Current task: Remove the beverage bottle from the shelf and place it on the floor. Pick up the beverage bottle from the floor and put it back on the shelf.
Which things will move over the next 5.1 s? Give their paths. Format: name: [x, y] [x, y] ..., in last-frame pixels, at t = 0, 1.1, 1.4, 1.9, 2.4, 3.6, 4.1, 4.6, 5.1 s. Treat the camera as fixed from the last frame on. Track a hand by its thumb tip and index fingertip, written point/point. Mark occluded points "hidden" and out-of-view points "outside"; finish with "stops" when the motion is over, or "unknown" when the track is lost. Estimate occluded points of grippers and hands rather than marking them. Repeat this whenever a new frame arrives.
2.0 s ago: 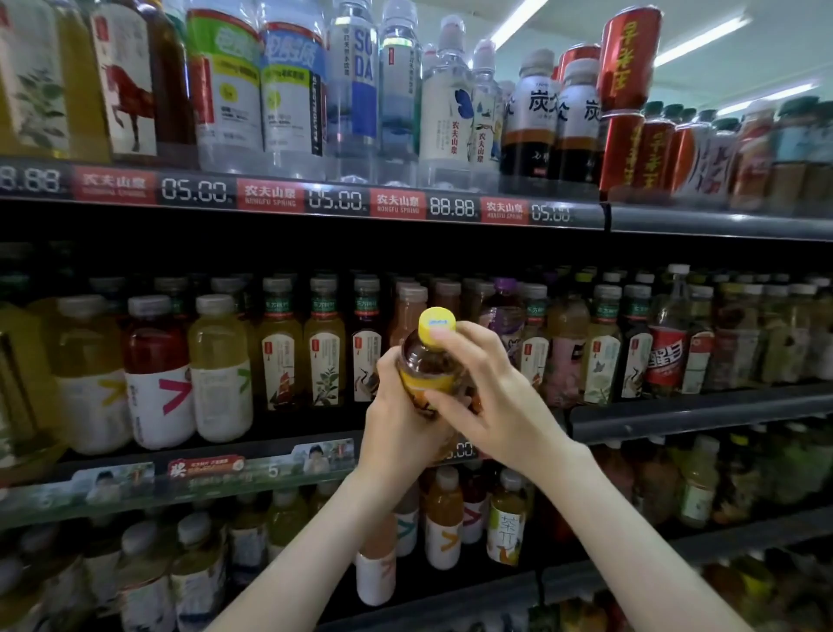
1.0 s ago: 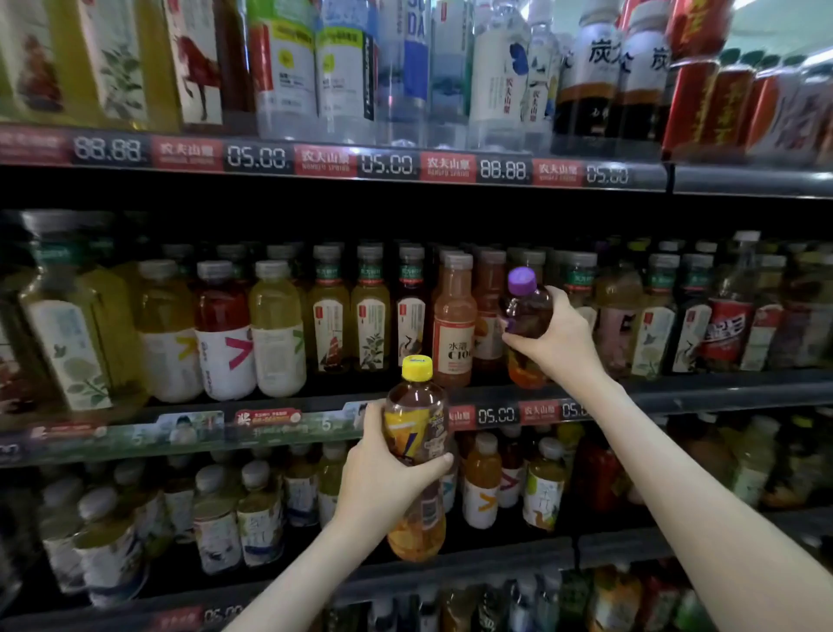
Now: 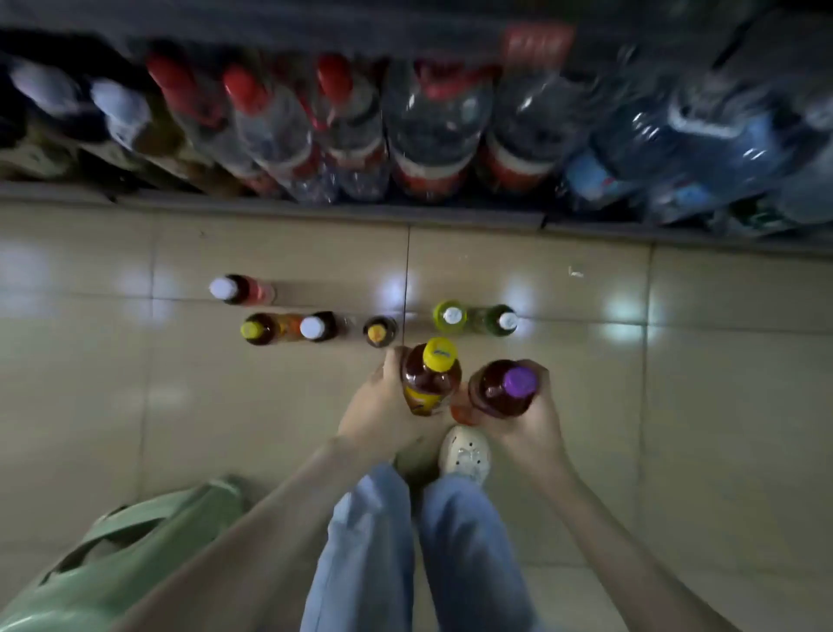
yellow-capped iced tea bottle: [429, 379] [402, 386] [402, 386] hidden hidden hidden hidden hidden hidden
purple-capped tea bottle: [497, 390] [454, 375] [454, 375] hidden hidden hidden hidden hidden hidden
left hand: [449, 407]/[410, 355] [356, 386]/[361, 363] unknown
right hand: [461, 410]/[497, 366] [399, 407]/[422, 337] unknown

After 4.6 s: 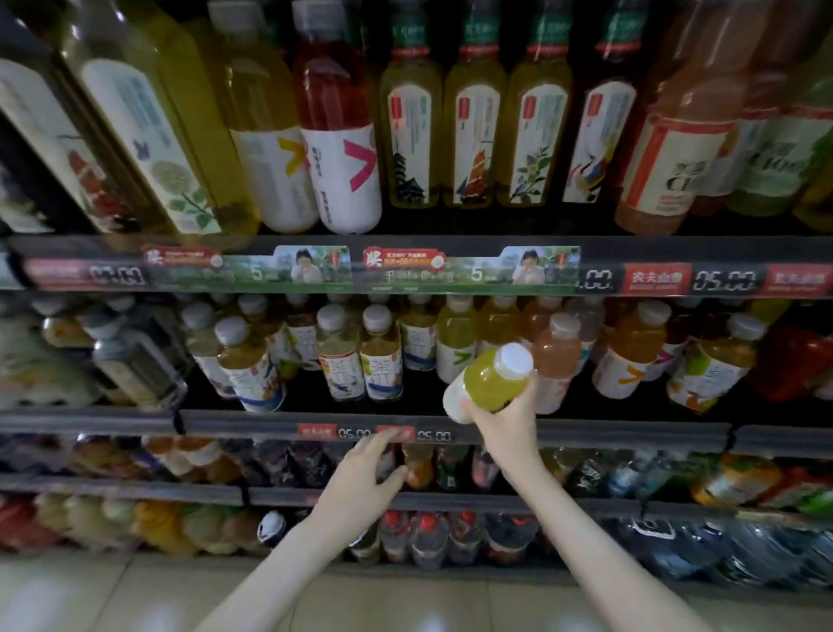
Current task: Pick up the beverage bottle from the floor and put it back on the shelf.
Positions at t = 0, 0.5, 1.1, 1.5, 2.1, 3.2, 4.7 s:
lime-green vitamin water bottle: [487, 383] [453, 367] stops
red vitamin water bottle: [337, 124] [337, 124] [342, 90] [427, 166] [768, 465] [670, 366] hidden
fruit tea bottle with white and green label: [713, 364] [713, 364] [713, 364] [713, 364] [713, 364] [713, 364] [706, 290]
left hand: [408, 463]/[404, 422] [363, 396]/[363, 361] [380, 108]/[299, 4] [445, 188]/[417, 104] outside [650, 356]/[604, 322] [677, 339]/[648, 256]
right hand: [460, 400]/[508, 362] [432, 387]/[467, 351] [502, 377]/[502, 347] [563, 359]/[577, 307] [713, 455]/[707, 434] [638, 393]/[687, 380] [649, 329]/[734, 265]

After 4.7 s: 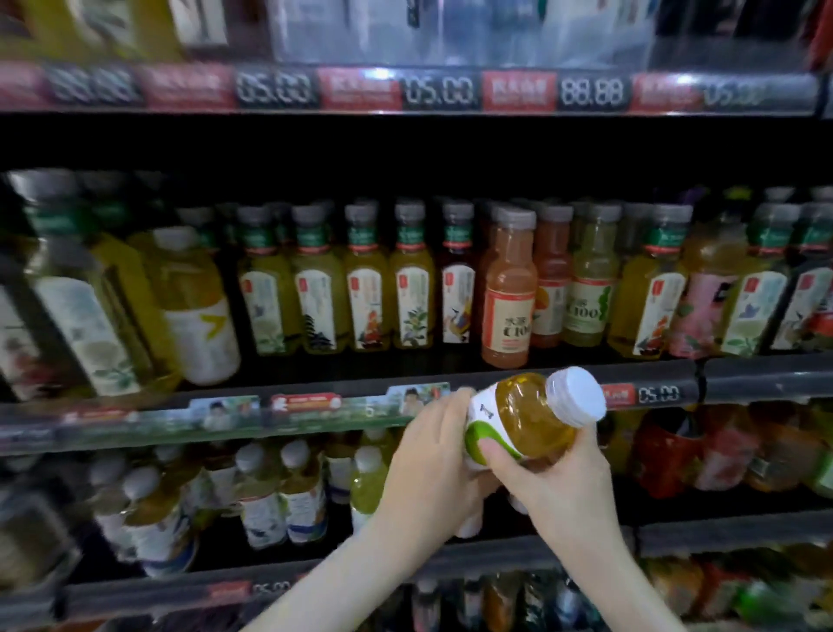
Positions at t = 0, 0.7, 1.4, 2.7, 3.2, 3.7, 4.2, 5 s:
fruit tea bottle with white and green label: [527, 416] [389, 412] [371, 567] [351, 516] [334, 502] [332, 500] [325, 500] [338, 489]
left hand: [501, 460]/[478, 394] [226, 399]/[216, 353] [244, 495]/[265, 448] [300, 480]/[301, 443] [273, 496]/[270, 457] [279, 496]/[280, 454] [267, 494]/[259, 444] [260, 505]/[239, 450]
right hand: [475, 454]/[531, 398] [336, 436]/[399, 377] [339, 573]/[377, 533] [317, 526]/[365, 494] [300, 519]/[340, 496] [336, 490]/[326, 436] [332, 498]/[309, 430] [285, 513]/[280, 454]

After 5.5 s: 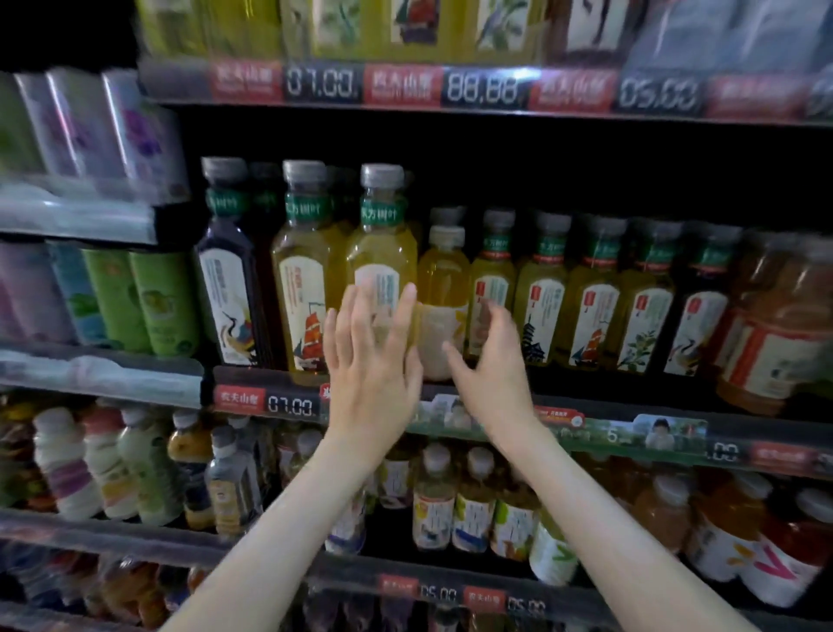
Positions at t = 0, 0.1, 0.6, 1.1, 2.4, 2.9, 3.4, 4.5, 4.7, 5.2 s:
yellow vitamin water bottle: [442, 302] [442, 304] [504, 328] [764, 582] [612, 520] [613, 529] stops
left hand: [409, 347]/[402, 286] [408, 343]/[396, 276] [485, 400]/[458, 325] outside/[714, 545] [578, 556]/[580, 506] [654, 595]/[630, 543] outside/[808, 599] outside outside outside
right hand: [444, 344]/[479, 295] [426, 322]/[480, 275] [466, 366]/[522, 308] [703, 626]/[734, 576] [606, 565]/[637, 501] [668, 609]/[655, 535] outside outside outside outside

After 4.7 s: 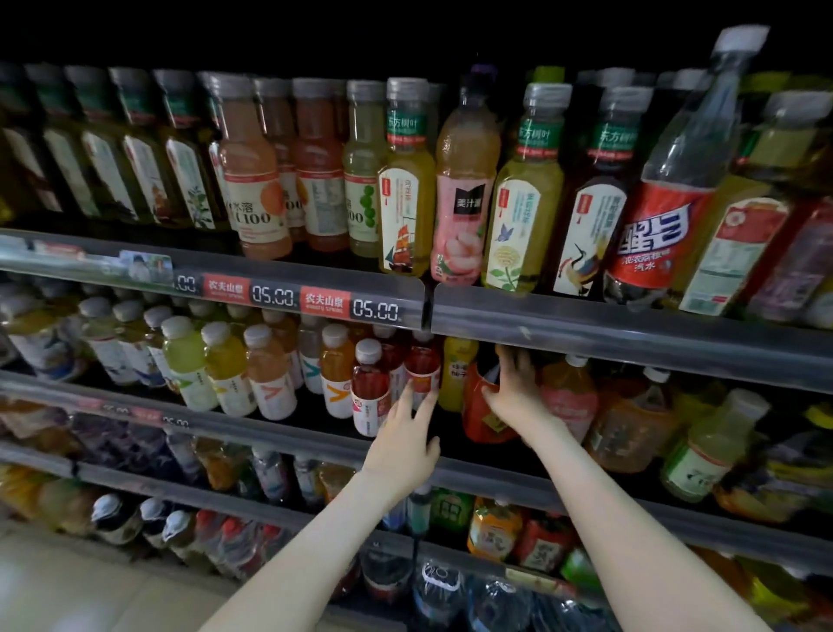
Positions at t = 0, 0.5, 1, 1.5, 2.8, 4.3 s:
large dark tea bottle with red label: [487, 397] [492, 425] [515, 487] outside outside outside
large peach drink bottle with pink label: [569, 397] [569, 397] [569, 397] [569, 397] [569, 397] [626, 468]
left hand: [437, 430]/[433, 381] [462, 445]/[463, 400] [511, 530]/[488, 454] outside [534, 499]/[539, 450] [616, 501]/[598, 429]
right hand: [482, 382]/[499, 336] [485, 429]/[503, 412] [507, 470]/[526, 466] outside [565, 509]/[585, 454] [612, 459]/[641, 447]

